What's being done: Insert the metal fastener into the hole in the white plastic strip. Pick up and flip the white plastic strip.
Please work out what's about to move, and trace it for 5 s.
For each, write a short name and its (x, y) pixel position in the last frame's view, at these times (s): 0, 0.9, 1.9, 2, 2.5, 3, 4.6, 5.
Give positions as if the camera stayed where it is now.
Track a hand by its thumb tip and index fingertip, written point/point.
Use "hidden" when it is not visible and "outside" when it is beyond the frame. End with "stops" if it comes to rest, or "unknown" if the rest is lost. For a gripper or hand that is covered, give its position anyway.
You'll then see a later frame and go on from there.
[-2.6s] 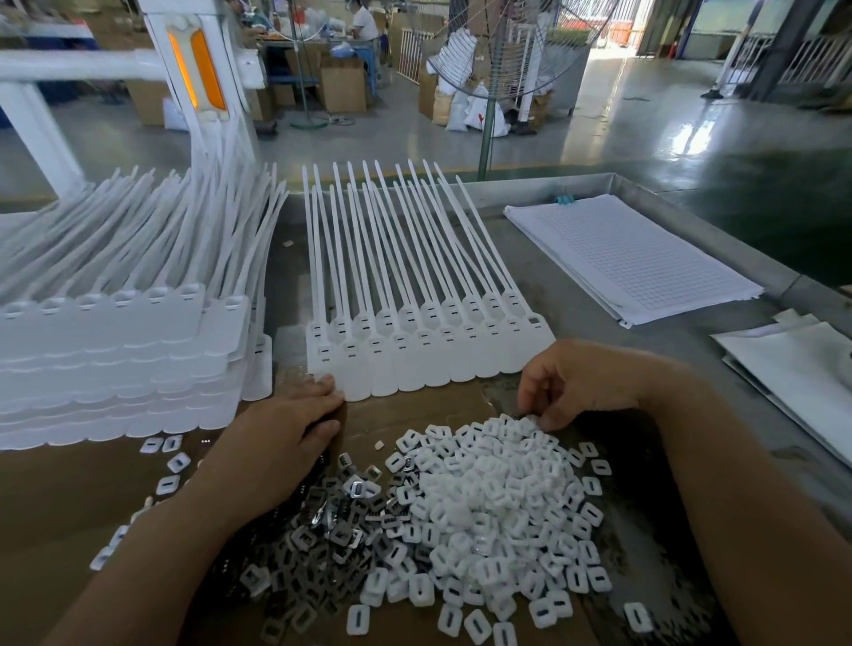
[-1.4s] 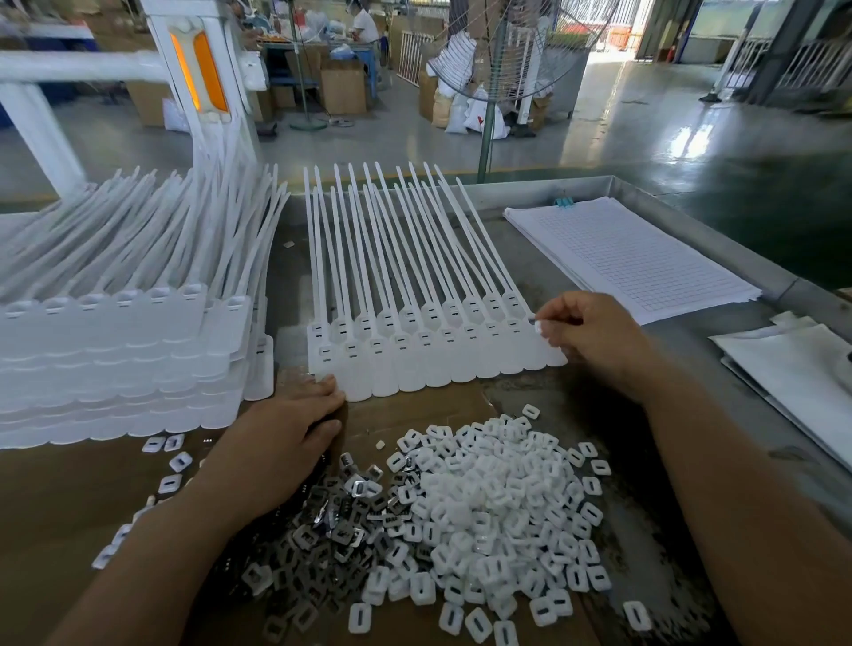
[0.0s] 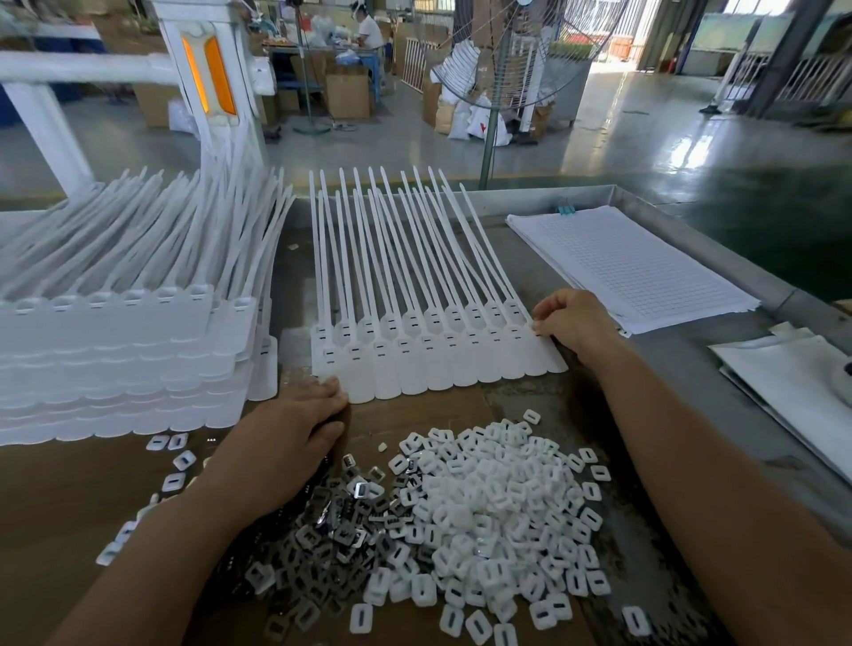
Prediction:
white plastic seal strip: (437, 360) (435, 358) (422, 339) (425, 342) (424, 340) (421, 337) (422, 322) (422, 322)
white plastic seal strip: (98, 324) (98, 324) (98, 324) (98, 324) (98, 324) (98, 324) (32, 325) (177, 223)
small white plastic cap: (534, 324) (537, 322) (515, 302) (516, 305) (517, 303) (512, 304) (508, 305) hidden
left hand: (342, 408)/(355, 369) (334, 401)/(343, 371) (331, 382)/(332, 342) (324, 380)/(329, 356) (354, 396)/(364, 369) (362, 399)/(365, 365) (336, 420)/(330, 406) (350, 383)/(330, 325)
right hand: (527, 323)/(529, 315) (537, 372)/(547, 345) (523, 344)/(532, 318) (523, 352)/(530, 325) (516, 361)/(517, 357) (516, 351)/(508, 339) (189, 292)/(205, 254) (356, 212)/(366, 170)

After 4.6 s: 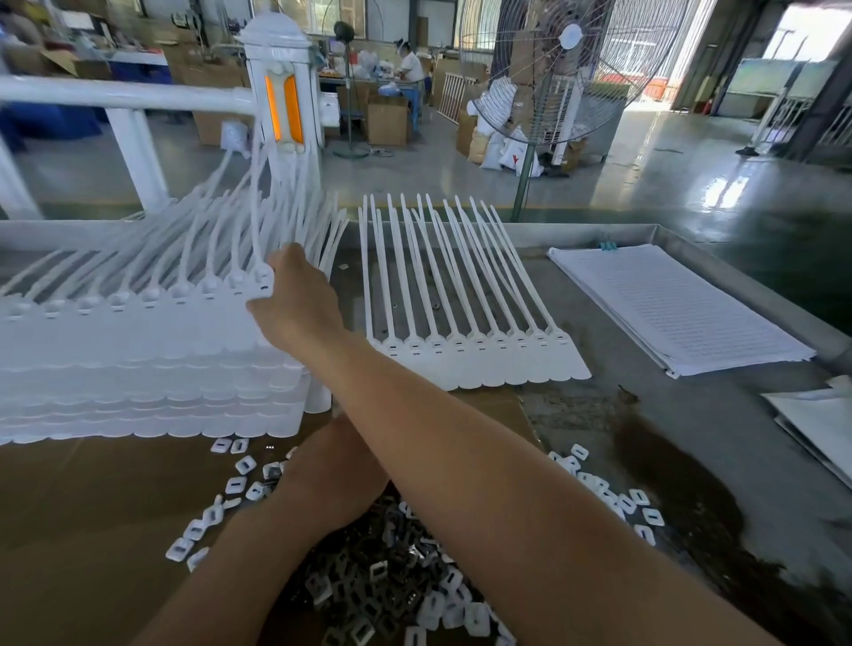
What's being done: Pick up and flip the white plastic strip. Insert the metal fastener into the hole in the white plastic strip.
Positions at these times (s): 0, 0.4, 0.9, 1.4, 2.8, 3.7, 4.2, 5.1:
white plastic seal strip: (133, 322) (273, 240) (486, 359) (486, 382) (498, 380) stops
small metal fastener: hidden hidden hidden hidden hidden (439, 506) (452, 462) (460, 425)
left hand: (381, 434)/(374, 419) (400, 399)/(383, 341) (358, 367)/(371, 348) (368, 399)/(373, 365) (397, 418)/(412, 383) stops
right hand: (259, 302)/(275, 267) (421, 238)/(435, 201) (584, 336)/(591, 314) (574, 359)/(576, 338) (449, 476)/(434, 461) (441, 503)/(418, 496) (452, 458)/(438, 450) (457, 426)/(446, 421)

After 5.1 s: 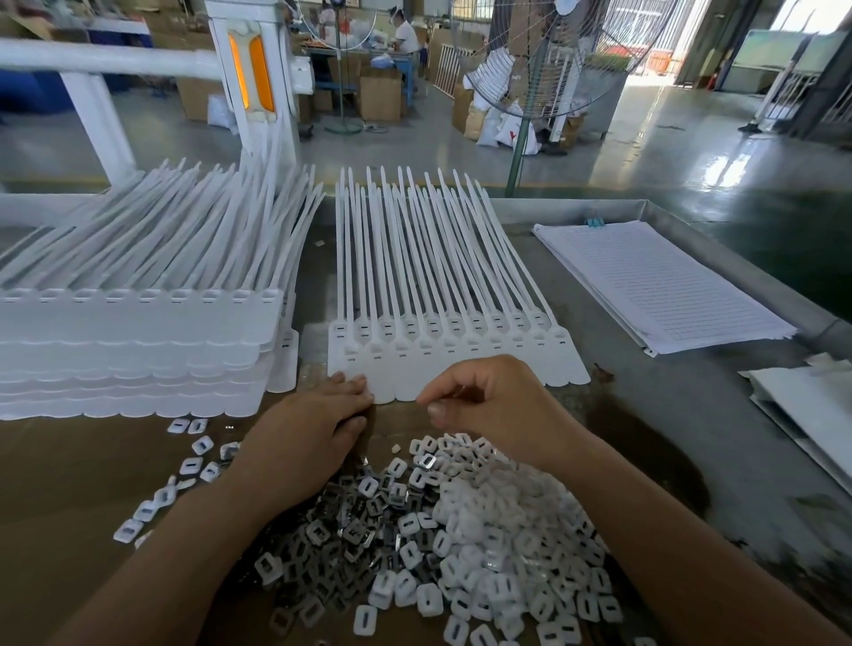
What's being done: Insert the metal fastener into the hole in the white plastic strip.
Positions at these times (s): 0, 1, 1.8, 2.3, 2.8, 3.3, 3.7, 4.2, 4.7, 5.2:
small metal fastener: (425, 406) (353, 344) (353, 353) stops
small metal fastener: hidden hidden hidden hidden hidden hidden (381, 484) (385, 424) (380, 343) (379, 351)
right hand: (423, 408)/(411, 403) (355, 339)/(346, 336) (354, 351)/(354, 336) (352, 350)/(348, 347) (365, 356)/(358, 352) (372, 482)/(353, 466) (374, 487)/(368, 472) (383, 424)/(376, 422) (381, 334)/(371, 336) (381, 345)/(372, 350)

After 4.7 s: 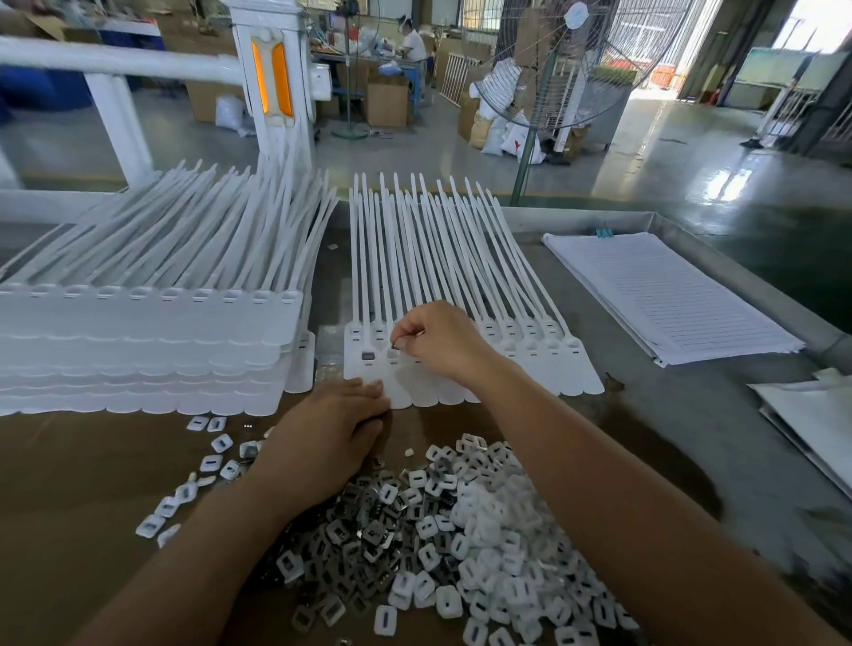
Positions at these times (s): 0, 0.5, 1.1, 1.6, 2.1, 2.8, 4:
small metal fastener: hidden hidden hidden hidden (433, 465) (433, 398) (417, 353)
right hand: (397, 337)/(386, 339) (396, 348)/(386, 353) (399, 357)/(390, 355) (412, 446)/(403, 440) (429, 461)/(423, 455) (430, 399)/(421, 393) (428, 343)/(419, 343)

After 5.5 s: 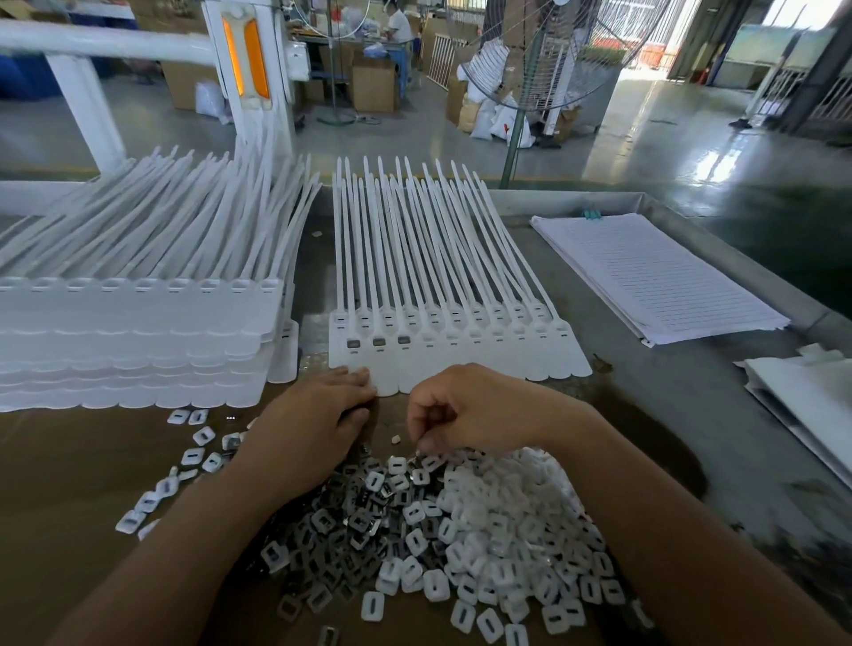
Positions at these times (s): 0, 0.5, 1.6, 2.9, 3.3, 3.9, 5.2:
small metal fastener: (418, 450) (447, 352) (429, 338) stops
small metal fastener: hidden hidden hidden (367, 448) (439, 342) (451, 334) (449, 334)
left hand: (370, 393)/(389, 361) (372, 393)/(388, 359) (368, 397)/(390, 366) (342, 399)/(387, 392) (362, 391)/(384, 362) (363, 388)/(385, 359) (365, 396)/(390, 374)
right hand: (410, 443)/(404, 440) (440, 355)/(438, 349) (426, 334)/(419, 332) (368, 432)/(358, 434) (434, 344)/(431, 342) (453, 327)/(444, 333) (376, 462)/(350, 438)

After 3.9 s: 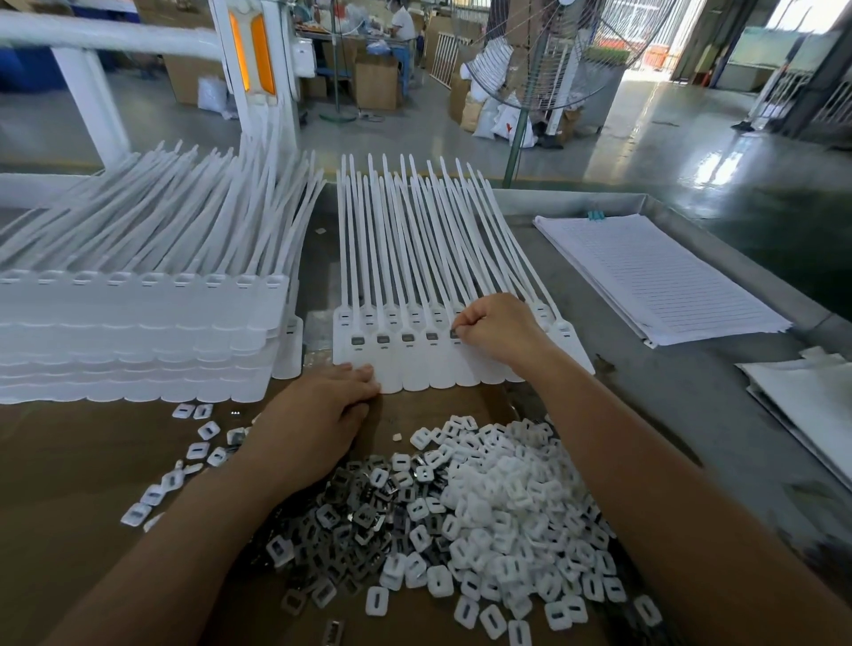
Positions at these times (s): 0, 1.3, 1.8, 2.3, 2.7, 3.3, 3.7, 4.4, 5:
small metal fastener: hidden hidden hidden (398, 441) (438, 366) (481, 322) (476, 333) stops
right hand: (457, 326)/(448, 332) (381, 460)/(356, 436) (364, 508)/(337, 487) (392, 439)/(394, 435) (435, 367)/(424, 363) (484, 318)/(479, 315) (476, 325)/(470, 330) (465, 319)/(463, 313) (382, 451)/(372, 442)

